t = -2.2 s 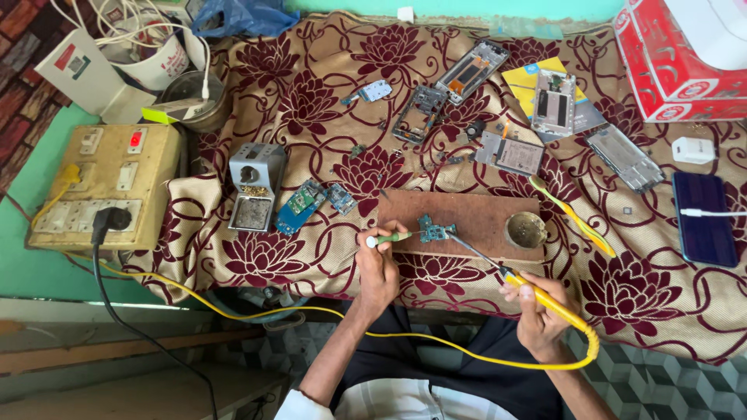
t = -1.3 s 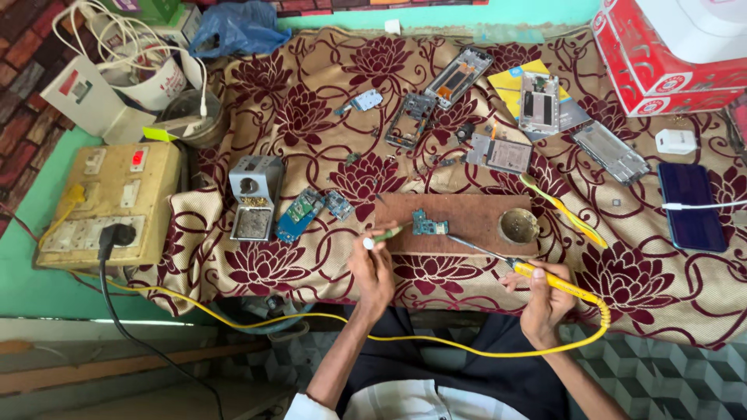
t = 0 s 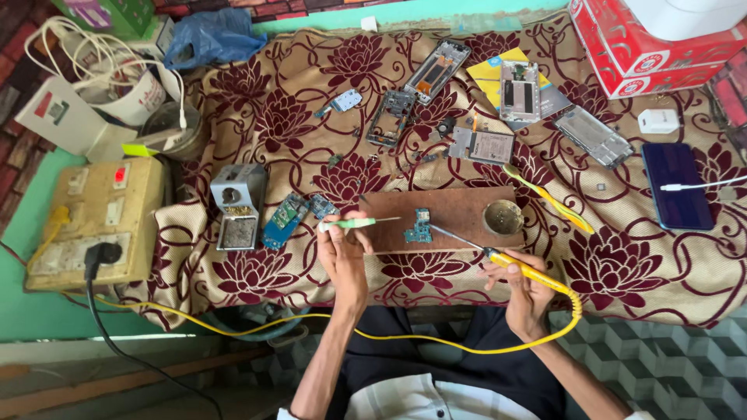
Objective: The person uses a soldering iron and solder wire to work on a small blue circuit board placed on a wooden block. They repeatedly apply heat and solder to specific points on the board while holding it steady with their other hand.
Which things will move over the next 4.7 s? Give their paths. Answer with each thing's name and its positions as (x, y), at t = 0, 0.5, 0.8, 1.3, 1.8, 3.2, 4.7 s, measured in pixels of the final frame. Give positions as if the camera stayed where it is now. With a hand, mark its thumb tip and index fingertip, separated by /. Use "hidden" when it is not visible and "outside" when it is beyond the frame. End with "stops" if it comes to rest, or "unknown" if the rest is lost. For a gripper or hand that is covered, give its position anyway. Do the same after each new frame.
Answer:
yellow soldering iron: (507, 261) (500, 271) (507, 264) (507, 256) (512, 258) (504, 272) (468, 248)
green screwdriver with white cap: (357, 223) (372, 228) (370, 229) stops
left hand: (331, 226)/(342, 216) (357, 225)/(367, 222) (353, 224)/(366, 224) (357, 227)/(363, 227) stops
right hand: (512, 267)/(507, 252) (509, 278)/(504, 263) (519, 270)/(511, 257) (521, 261)/(510, 250) (528, 255)/(515, 255) (512, 270)/(510, 267) (466, 239)/(473, 246)

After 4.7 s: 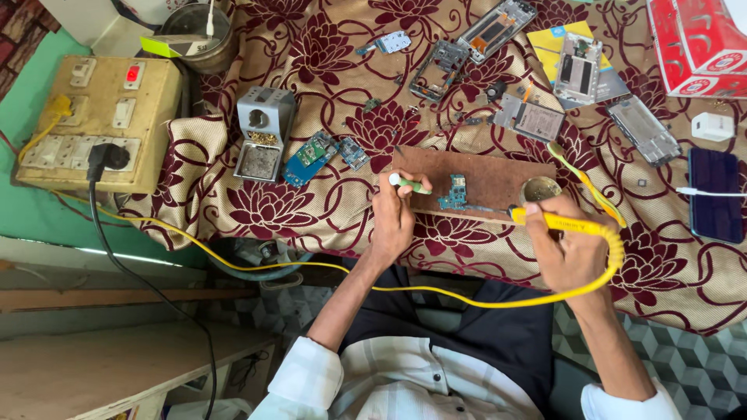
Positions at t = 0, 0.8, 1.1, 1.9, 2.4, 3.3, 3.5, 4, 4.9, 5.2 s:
yellow soldering iron: (530, 218) (515, 184) (513, 177) (579, 241) (627, 234) (572, 233) (543, 236) (538, 237) (536, 239) (532, 230)
right hand: (531, 209)/(535, 217) (492, 181)/(508, 195) (492, 175)/(517, 184) (601, 235)/(592, 243) (646, 222)/(628, 236) (601, 242)/(586, 231) (569, 240)/(547, 230) (562, 238)/(540, 230) (548, 236)/(536, 231) (538, 224)/(527, 222)

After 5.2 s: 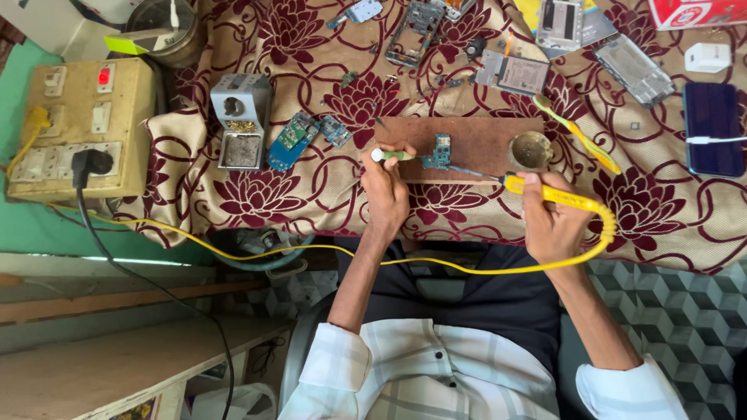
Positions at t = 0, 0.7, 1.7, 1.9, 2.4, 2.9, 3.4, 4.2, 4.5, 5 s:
yellow soldering iron: (524, 187) (506, 143) (500, 132) (504, 144) (521, 163) (519, 173) (519, 198) (630, 203) (615, 193) (618, 194)
right hand: (530, 180)/(519, 179) (481, 140)/(498, 158) (478, 127)/(492, 134) (486, 129)/(500, 148) (505, 148)/(519, 179) (501, 156)/(518, 183) (527, 190)/(525, 190) (652, 200)/(636, 202) (630, 180)/(620, 195) (636, 190)/(629, 198)

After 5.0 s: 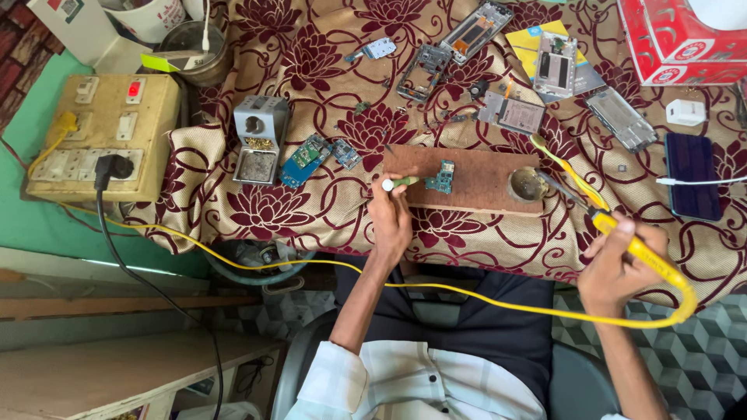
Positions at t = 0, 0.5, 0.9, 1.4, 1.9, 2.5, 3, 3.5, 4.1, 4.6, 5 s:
yellow soldering iron: (608, 225) (589, 244) (593, 252) (574, 254) (577, 255) (564, 250) (544, 237) (551, 226) (554, 219) (546, 223) (545, 223)
green screwdriver with white cap: (404, 182) (426, 200) (453, 176) (410, 219) (422, 209) (426, 194) (422, 190) (412, 193) (412, 196) stops
small blue circuit board: (442, 178) (457, 181) (465, 187) (444, 189) (455, 187) stops
left hand: (396, 183)/(397, 179) (422, 200)/(423, 194) (437, 187)/(450, 171) (398, 211)/(405, 213) (418, 213)/(418, 204) (419, 197)/(421, 187) (411, 190)/(413, 180) (407, 195)/(408, 190) stops
right hand: (624, 222)/(618, 229) (606, 247)/(601, 243) (608, 253)/(602, 247) (588, 272)/(588, 251) (593, 278)/(592, 253) (574, 270)/(576, 246) (554, 248)/(549, 229) (567, 230)/(551, 217) (579, 223)/(557, 211) (568, 226)/(548, 218) (567, 222)/(546, 216)

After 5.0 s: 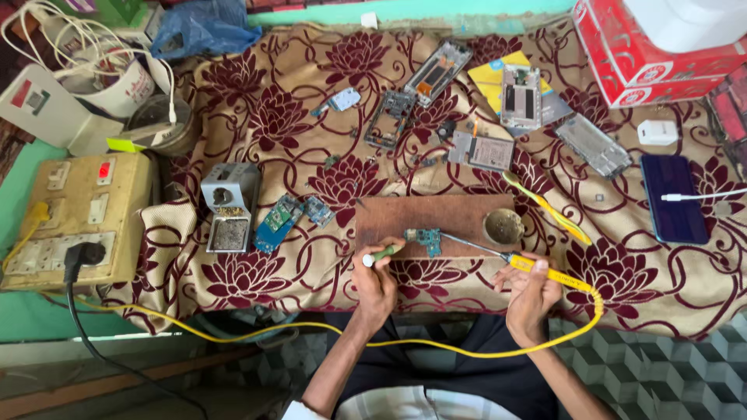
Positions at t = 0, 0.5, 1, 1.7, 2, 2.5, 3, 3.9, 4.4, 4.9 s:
yellow soldering iron: (523, 264) (522, 265) (522, 265) (512, 234) (495, 228) (496, 224) (500, 226) (494, 237) (508, 260) (614, 260)
right hand: (544, 263)/(524, 256) (537, 262)/(522, 258) (528, 261)/(523, 263) (516, 222)/(515, 233) (486, 218)/(497, 236) (479, 214)/(498, 240) (482, 218)/(497, 236) (477, 229)/(492, 241) (510, 248)/(513, 256) (636, 246)/(630, 262)

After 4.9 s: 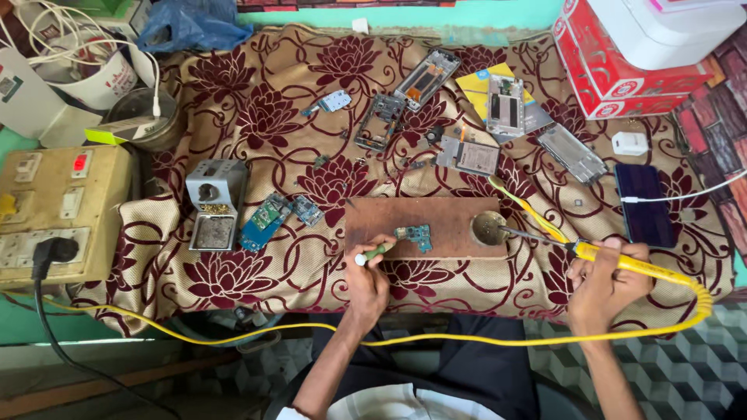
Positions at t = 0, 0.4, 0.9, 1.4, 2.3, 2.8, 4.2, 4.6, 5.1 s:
yellow soldering iron: (593, 253) (572, 255) (569, 257) (510, 266) (502, 272) stops
right hand: (613, 239)/(607, 254) (576, 239)/(576, 258) (580, 255)/(575, 254) (524, 273)/(512, 261) (519, 272)/(500, 262) stops

